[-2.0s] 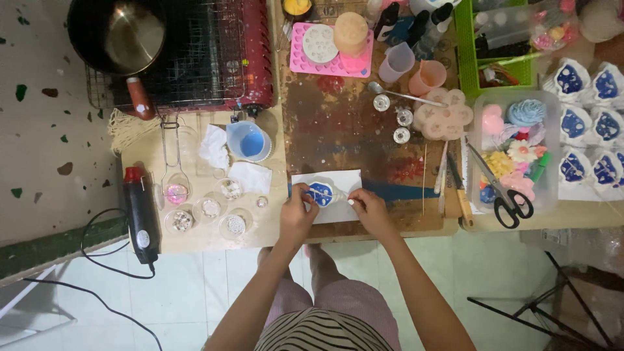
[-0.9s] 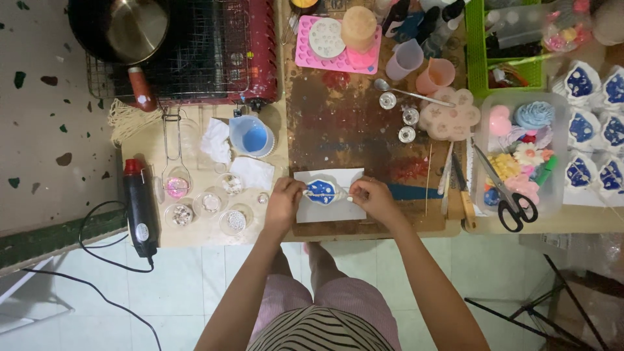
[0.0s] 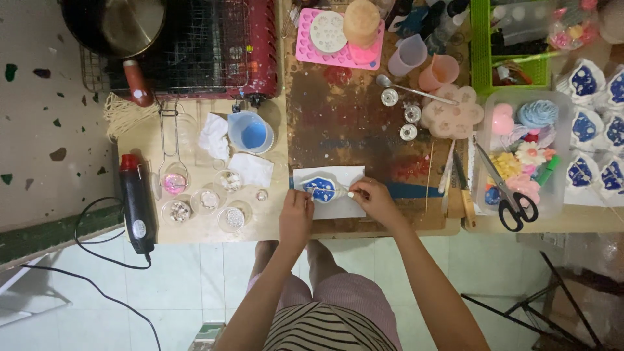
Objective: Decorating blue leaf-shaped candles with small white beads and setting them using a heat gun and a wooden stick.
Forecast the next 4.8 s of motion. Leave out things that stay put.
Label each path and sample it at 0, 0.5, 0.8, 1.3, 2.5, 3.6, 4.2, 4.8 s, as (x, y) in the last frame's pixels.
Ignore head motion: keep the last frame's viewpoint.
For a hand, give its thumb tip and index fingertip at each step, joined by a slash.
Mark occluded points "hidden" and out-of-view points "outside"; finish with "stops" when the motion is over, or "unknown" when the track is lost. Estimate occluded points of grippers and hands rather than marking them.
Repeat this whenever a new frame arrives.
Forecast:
long thin pale stick: (345, 189) (345, 190) (345, 191) (345, 192) (349, 185) (371, 195) stops
small wooden pick: (314, 192) (319, 191) (321, 194) (326, 200) hidden (186, 272) (189, 265) (186, 267)
left hand: (310, 201)/(308, 198) (320, 205)/(319, 202) (326, 207)/(324, 204) (330, 211)/(328, 208) (309, 224)/(307, 216) (188, 268)/(188, 263) (189, 259)/(199, 260) (187, 258)/(197, 260)
right hand: (351, 195)/(351, 191) (350, 197)/(351, 192) (350, 196)/(351, 192) (350, 195)/(352, 191) (352, 192)/(349, 183) (247, 219)/(246, 217) (269, 214)/(266, 205) (262, 221)/(254, 207)

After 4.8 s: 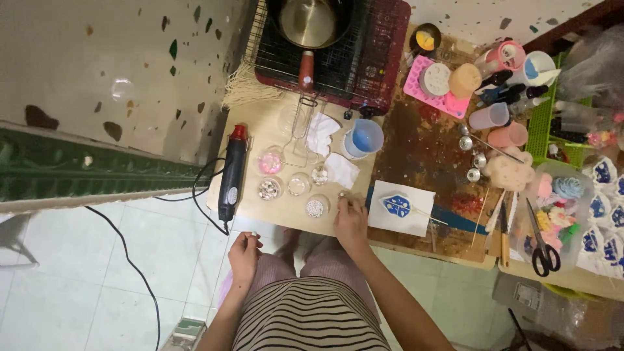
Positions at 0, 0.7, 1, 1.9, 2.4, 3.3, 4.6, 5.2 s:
small wooden pick: (248, 241) (252, 234) (255, 228) (252, 228) (251, 228) (258, 227) (248, 150) hidden
left hand: (253, 233)/(259, 238) (259, 229)/(264, 232) (263, 228)/(268, 232) (254, 232)/(259, 238) (251, 233)/(257, 239) (262, 228)/(261, 225) (275, 181)/(270, 153) (284, 189)/(271, 154)
right hand: (340, 213)/(339, 199) (398, 229)/(403, 225) (411, 223)/(415, 226) (408, 213)/(424, 212) (412, 202)/(428, 200) (353, 197)/(356, 192) (344, 206)/(343, 193) (304, 217)/(318, 194)

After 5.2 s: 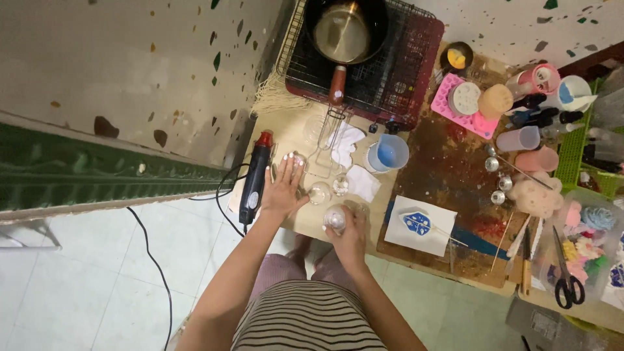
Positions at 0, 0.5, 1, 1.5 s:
right hand: (327, 229)/(343, 207) (326, 229)/(344, 206) (327, 224)/(340, 203) (340, 203)/(347, 186)

